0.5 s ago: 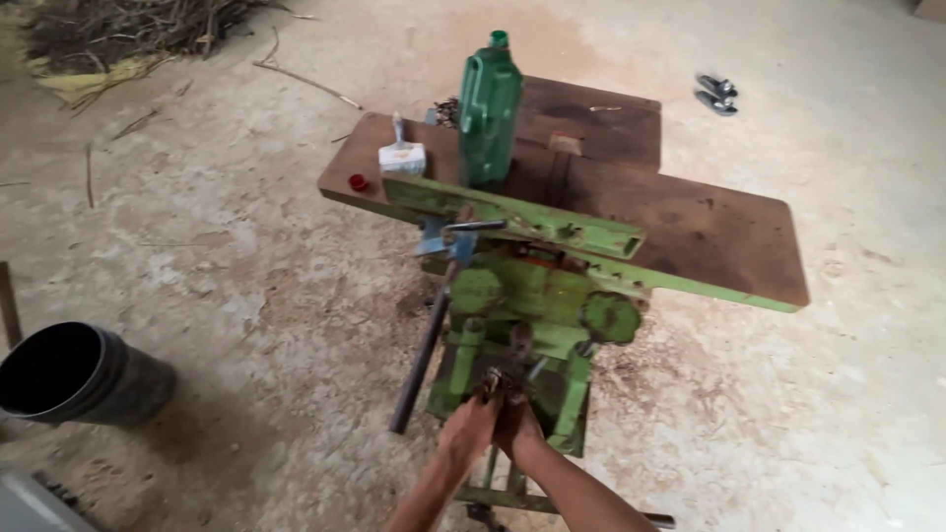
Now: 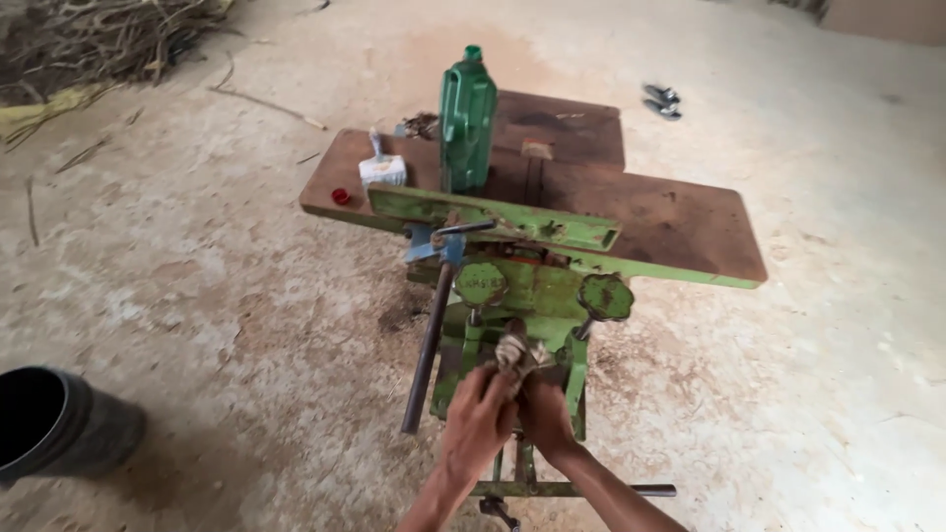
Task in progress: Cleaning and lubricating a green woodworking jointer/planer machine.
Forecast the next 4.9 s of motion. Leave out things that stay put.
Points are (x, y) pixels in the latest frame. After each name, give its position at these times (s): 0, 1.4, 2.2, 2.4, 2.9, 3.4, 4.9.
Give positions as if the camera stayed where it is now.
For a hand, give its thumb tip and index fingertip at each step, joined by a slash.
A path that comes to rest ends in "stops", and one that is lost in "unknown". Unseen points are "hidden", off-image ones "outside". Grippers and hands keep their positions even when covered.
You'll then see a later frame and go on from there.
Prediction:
dirty rag bundled with a small paintbrush: (517, 359) (845, 266) (856, 154) (856, 135) (801, 94) (701, 23) (493, 48)
left hand: (509, 396)/(511, 374) (870, 279)/(857, 239) (872, 153)/(865, 122) (876, 136)/(855, 118) (802, 106)/(777, 116) (731, 15)/(706, 38) (501, 52)/(499, 57)
right hand: (521, 396)/(524, 390) (833, 254)/(825, 228) (836, 153)/(824, 134) (836, 139)/(825, 125) (811, 90)/(786, 83) (692, 32)/(678, 43) (477, 45)/(465, 52)

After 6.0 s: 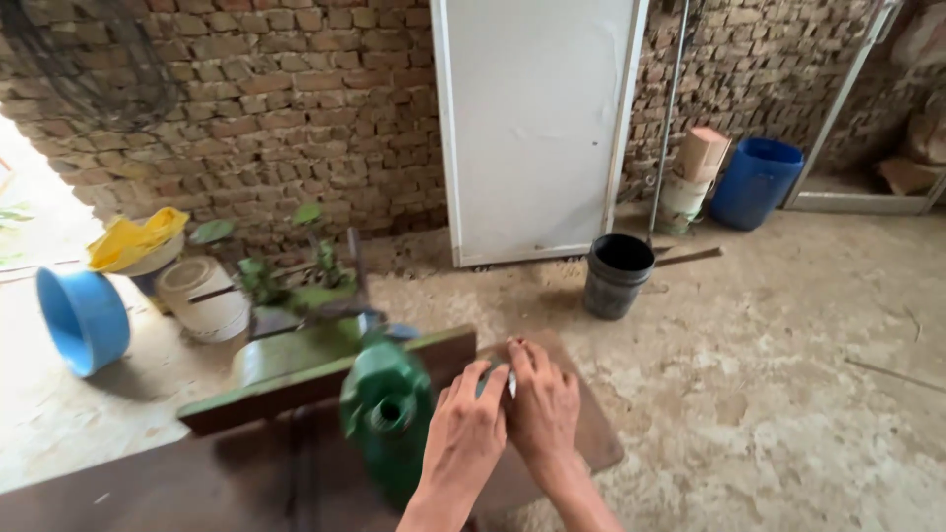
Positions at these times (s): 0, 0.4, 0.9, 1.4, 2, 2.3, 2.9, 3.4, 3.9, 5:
red bottle cap: (514, 368) (515, 378) hidden hidden (396, 373) (389, 380) (392, 389) (390, 388) (392, 389) (372, 374)
left hand: (495, 404)/(500, 368) (518, 381)/(519, 351) (531, 418)/(520, 384) (471, 391)/(479, 344) (396, 424)/(365, 397) (391, 419)/(354, 400) (385, 434)/(365, 395) (384, 434)/(369, 401) (369, 421)/(378, 399) (377, 403)/(376, 380)
right hand: (507, 380)/(515, 341) (527, 364)/(535, 335) (541, 380)/(537, 371) (487, 373)/(477, 365) (382, 413)/(390, 383) (401, 393)/(400, 385) (393, 389)/(392, 385) (405, 385)/(393, 379) (374, 442)/(384, 395) (368, 432)/(381, 391)

